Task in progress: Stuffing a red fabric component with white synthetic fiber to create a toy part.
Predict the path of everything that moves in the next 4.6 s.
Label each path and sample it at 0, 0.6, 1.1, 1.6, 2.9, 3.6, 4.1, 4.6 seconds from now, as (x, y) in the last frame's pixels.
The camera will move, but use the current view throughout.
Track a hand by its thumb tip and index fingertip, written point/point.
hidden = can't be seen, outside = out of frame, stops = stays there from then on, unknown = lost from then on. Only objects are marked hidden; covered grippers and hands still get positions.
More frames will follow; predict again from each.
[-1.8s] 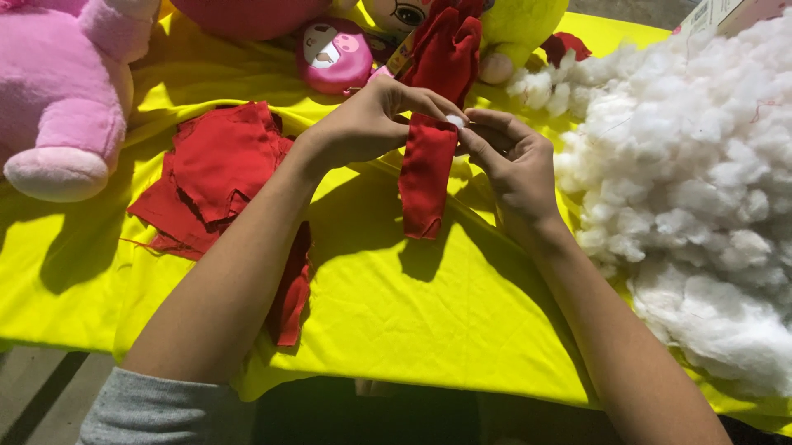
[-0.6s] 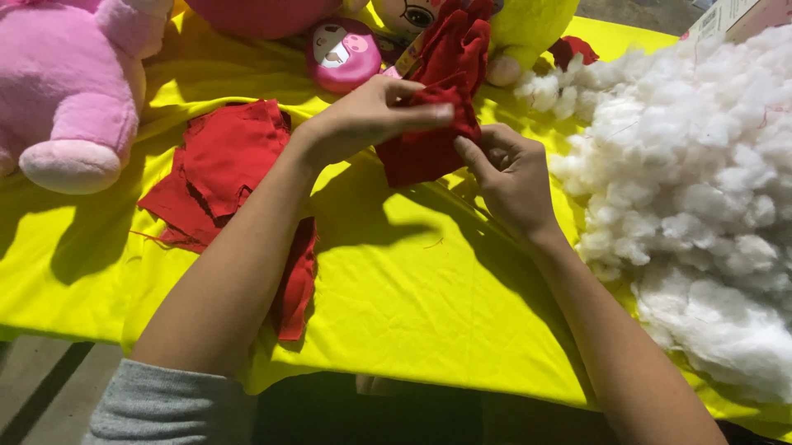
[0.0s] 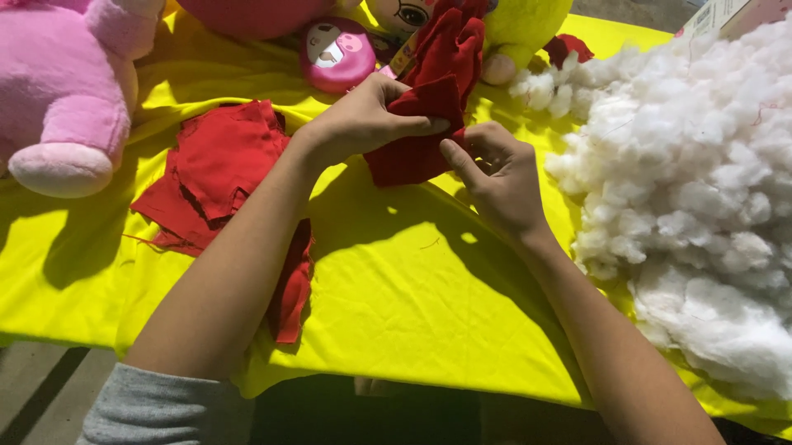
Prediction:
red fabric pouch: (418, 146) (431, 139) (446, 140) (458, 143) (390, 160) (395, 162) (415, 153) (411, 154)
small white fiber tuft: hidden hidden hidden hidden (433, 160) (459, 137) (463, 131) hidden
left hand: (444, 124)/(445, 126) (456, 120)/(450, 126) (471, 124)/(467, 134) (482, 131)/(477, 142) (412, 161)/(420, 155) (432, 147)/(435, 142) (452, 132)/(451, 129) (451, 128)/(451, 129)
right hand: (443, 144)/(448, 152) (430, 160)/(436, 164) (424, 167)/(432, 160) (422, 168)/(438, 145) (443, 160)/(442, 137) (453, 144)/(463, 126) (447, 143)/(451, 122) (452, 149)/(432, 142)

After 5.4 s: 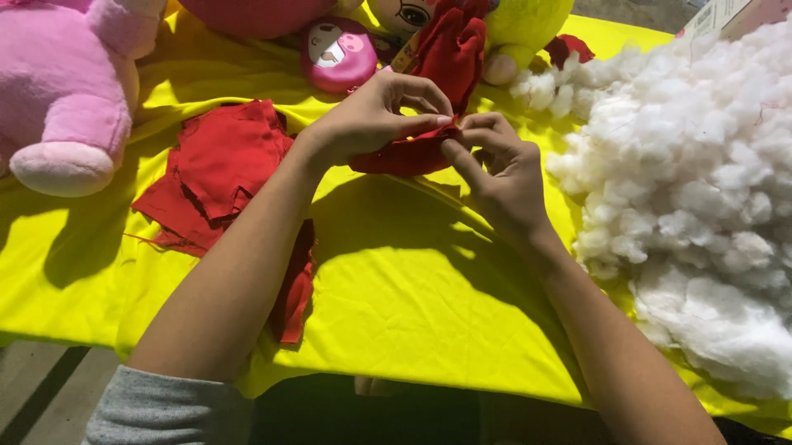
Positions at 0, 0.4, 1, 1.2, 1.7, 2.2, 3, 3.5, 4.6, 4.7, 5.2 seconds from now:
red fabric pouch: (408, 152) (410, 151) (441, 145) (438, 153) (431, 152) (435, 153) (459, 136) (447, 138) (440, 145) (442, 140) (454, 140)
left hand: (452, 123)/(453, 122) (454, 121)/(454, 119) (459, 117)/(466, 124) (465, 119)/(467, 133) (466, 116)/(464, 126) (468, 111)/(434, 141) (458, 110)/(442, 123) (452, 93)/(444, 106) (457, 112)/(404, 128) (456, 104)/(403, 122) (469, 106)/(431, 127)
right hand: (446, 145)/(444, 149) (437, 151)/(441, 152) (437, 152)/(441, 153) (424, 170)/(435, 175) (431, 159)/(464, 179) (428, 166)/(449, 166) (443, 147)/(446, 129) (435, 156)/(480, 181) (429, 160)/(436, 152) (430, 158)/(439, 151) (427, 169)/(437, 165)

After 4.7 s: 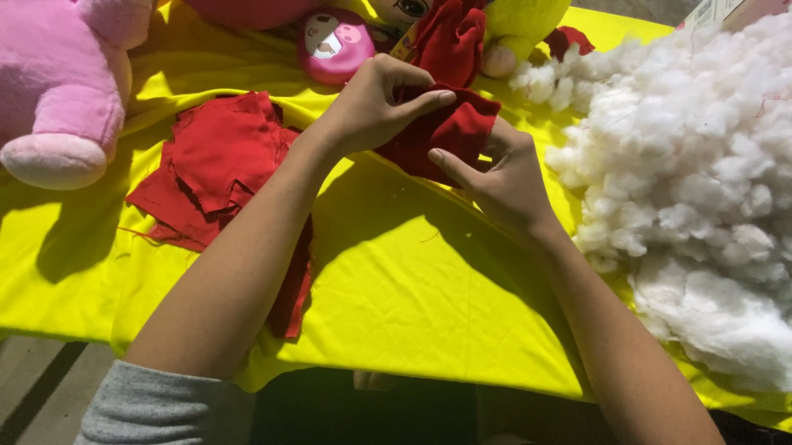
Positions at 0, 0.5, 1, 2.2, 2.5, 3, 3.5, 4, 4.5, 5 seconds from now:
red fabric pouch: (443, 133) (455, 133) (448, 140) (435, 136) (420, 130) (413, 146) (421, 139) stops
small white fiber tuft: hidden hidden hidden hidden (455, 144) (442, 147) (449, 147) (448, 137) (454, 125) (444, 127)
left hand: (456, 97)/(403, 115) (470, 99)/(432, 120) (476, 105)/(430, 123) (468, 159)/(460, 137) (455, 146)/(445, 141) (452, 137)/(444, 138) (435, 162)/(440, 139) (441, 127)/(429, 132) (458, 113)/(456, 117) (471, 103)/(470, 119)
right hand: (431, 151)/(439, 144) (427, 162)/(437, 158) (419, 172)/(428, 172) (464, 151)/(460, 131) (465, 129)/(466, 121) (443, 146)/(444, 128) (462, 146)/(462, 137) (452, 145)/(451, 133) (453, 129)/(461, 127) (447, 136)/(458, 133)

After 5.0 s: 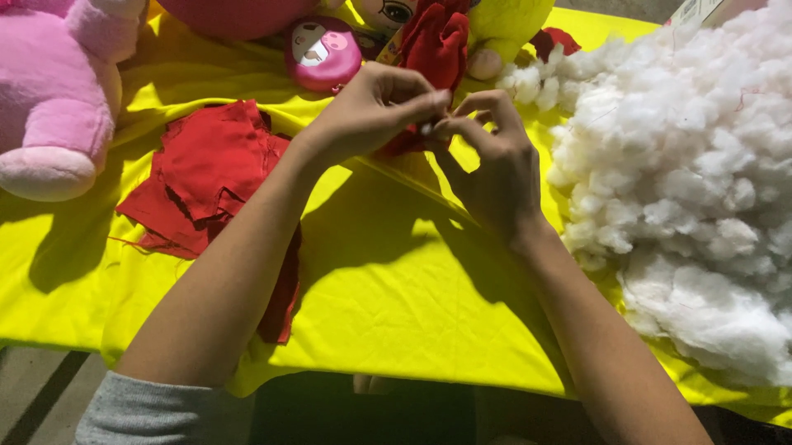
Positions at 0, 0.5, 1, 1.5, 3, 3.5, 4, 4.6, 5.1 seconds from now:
red fabric pouch: (406, 136) (415, 132) (409, 139) (408, 132) (401, 163) (401, 140) (402, 147) (399, 170) (421, 148)
left hand: (451, 104)/(452, 120) (444, 96)/(457, 104) (458, 110)/(421, 124) (445, 87)/(439, 116) (461, 122)/(393, 123) (433, 76)/(446, 102) (439, 87)/(453, 112) (455, 111)/(464, 140) (456, 86)/(403, 116)
right hand: (430, 138)/(441, 134) (451, 122)/(456, 122) (447, 146)/(451, 132) (439, 132)/(436, 119) (415, 170)/(423, 177) (427, 152)/(413, 126) (421, 155)/(417, 150) (406, 172)/(412, 185) (410, 168)/(443, 169)

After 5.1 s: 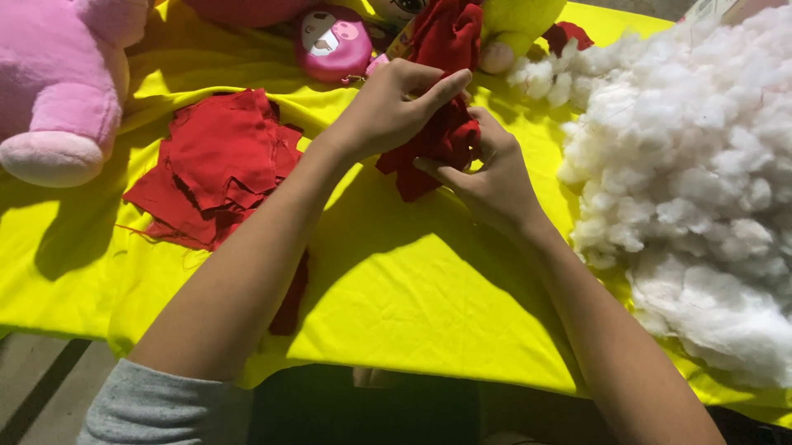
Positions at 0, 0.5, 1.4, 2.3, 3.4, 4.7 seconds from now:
red fabric pouch: (431, 142) (432, 138) (438, 133) (458, 119) (430, 151) (407, 122)
white fiber clump: hidden hidden hidden hidden (490, 109) (490, 90)
left hand: (468, 79)/(414, 109) (460, 99)/(404, 115) (467, 110)/(420, 116) (480, 88)/(442, 111) (464, 158)/(456, 131) (455, 121)/(451, 95)
right hand: (419, 162)/(452, 164) (419, 162)/(430, 147) (415, 170)/(419, 161) (430, 149)/(441, 150) (484, 118)/(470, 95) (458, 129)/(461, 128)

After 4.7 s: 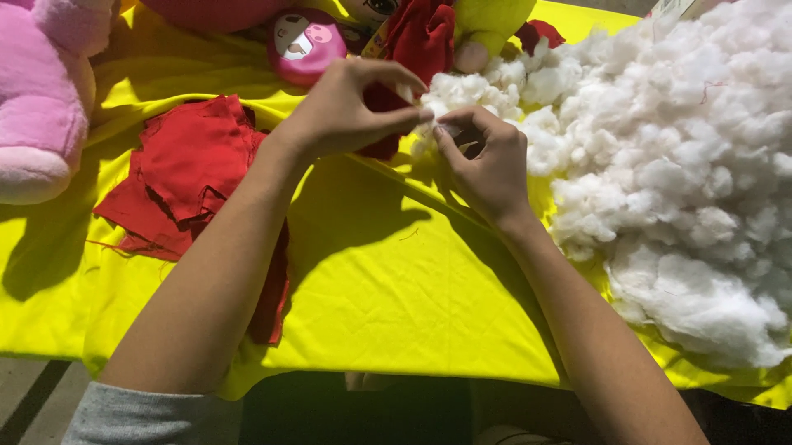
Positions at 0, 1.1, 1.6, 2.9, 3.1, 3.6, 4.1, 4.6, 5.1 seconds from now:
red fabric pouch: (384, 124) (391, 138) (389, 136) (393, 133) (395, 131) (396, 119) (398, 108) stops
small white fiber tuft: (433, 116) (432, 121) (444, 120) (444, 126) (443, 132) (442, 114) (435, 131) (434, 126) (434, 125)
left hand: (431, 121)/(426, 96) (425, 129)/(418, 124) (429, 136)/(425, 115) (429, 129)/(443, 74) (432, 122)/(445, 74) (421, 80)/(420, 85) (424, 72)/(418, 66) (426, 85)/(416, 72) (426, 86)/(416, 73)
right hand: (435, 129)/(438, 128) (445, 126)/(449, 116) (461, 110)/(459, 102) (438, 128)/(433, 107) (430, 139)/(429, 107) (442, 115)/(439, 117) (438, 136)/(436, 126) (436, 140)/(428, 120) (433, 128)/(426, 134)

